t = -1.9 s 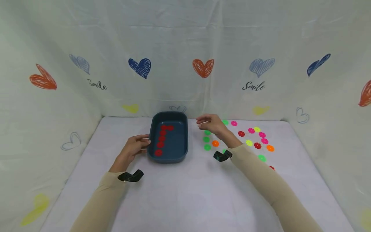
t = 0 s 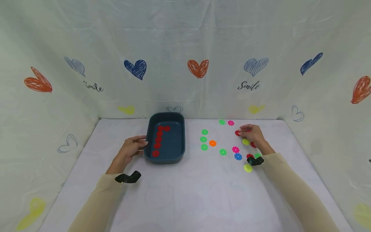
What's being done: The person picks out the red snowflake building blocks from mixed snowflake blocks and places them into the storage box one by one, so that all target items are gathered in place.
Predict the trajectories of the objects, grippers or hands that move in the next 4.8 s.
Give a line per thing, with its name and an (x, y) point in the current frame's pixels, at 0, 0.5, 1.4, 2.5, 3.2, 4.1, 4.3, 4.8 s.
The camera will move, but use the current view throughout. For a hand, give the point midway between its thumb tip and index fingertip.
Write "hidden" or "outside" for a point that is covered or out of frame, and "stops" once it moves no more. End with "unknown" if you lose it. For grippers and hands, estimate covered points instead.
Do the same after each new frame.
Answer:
red snowflake block: (238, 133) (238, 133) (235, 135) (213, 130) (197, 127) (182, 127) (179, 127) (172, 126)
right hand: (240, 131) (239, 131) (235, 134) (213, 129) (197, 127) (180, 127) (177, 127) (171, 126)

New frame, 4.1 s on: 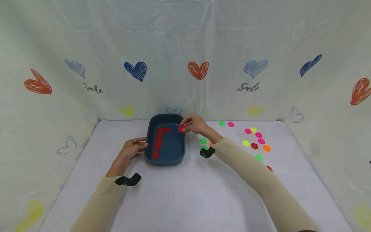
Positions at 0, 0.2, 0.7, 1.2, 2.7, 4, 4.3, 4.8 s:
red snowflake block: (182, 129) (179, 128) (173, 128) (167, 129) (165, 133) stops
right hand: (180, 129) (177, 128) (171, 127) (166, 128) (165, 133) (171, 128) (181, 128) (194, 130)

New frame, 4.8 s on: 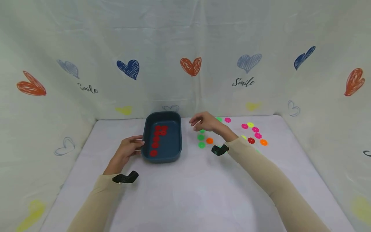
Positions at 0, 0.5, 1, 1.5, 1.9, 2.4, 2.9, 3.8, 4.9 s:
right hand: (190, 127) (203, 131) (212, 135) (221, 136) (234, 139) (245, 148) (247, 153) stops

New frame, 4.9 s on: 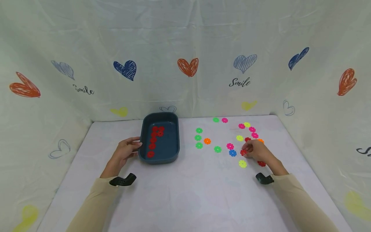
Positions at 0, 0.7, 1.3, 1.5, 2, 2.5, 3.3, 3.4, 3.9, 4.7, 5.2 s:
red snowflake block: (244, 152) (241, 146) (225, 137) (219, 135) (205, 132) (193, 130) (177, 131) (175, 131) (168, 131) (158, 133) (158, 136)
right hand: (243, 154) (242, 147) (225, 137) (219, 135) (205, 132) (193, 130) (175, 131) (174, 131) (166, 131) (157, 133) (157, 135)

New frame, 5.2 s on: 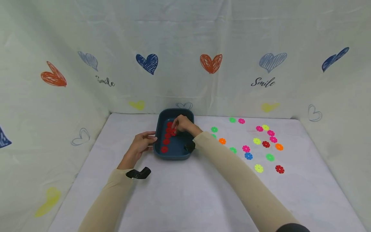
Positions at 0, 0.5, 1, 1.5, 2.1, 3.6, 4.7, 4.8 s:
right hand: (172, 131) (172, 133) (173, 134) (174, 133) (178, 129) (248, 132) (268, 141) (268, 142)

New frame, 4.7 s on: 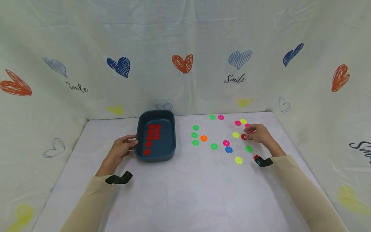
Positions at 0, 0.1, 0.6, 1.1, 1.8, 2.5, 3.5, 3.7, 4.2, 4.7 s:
red snowflake block: (244, 137) (244, 137) (244, 137) (244, 137) (244, 136) (245, 136) (230, 122) (221, 121) (202, 121) (187, 124)
right hand: (245, 134) (245, 135) (245, 138) (244, 139) (244, 138) (247, 136) (230, 122) (222, 120) (202, 120) (187, 124)

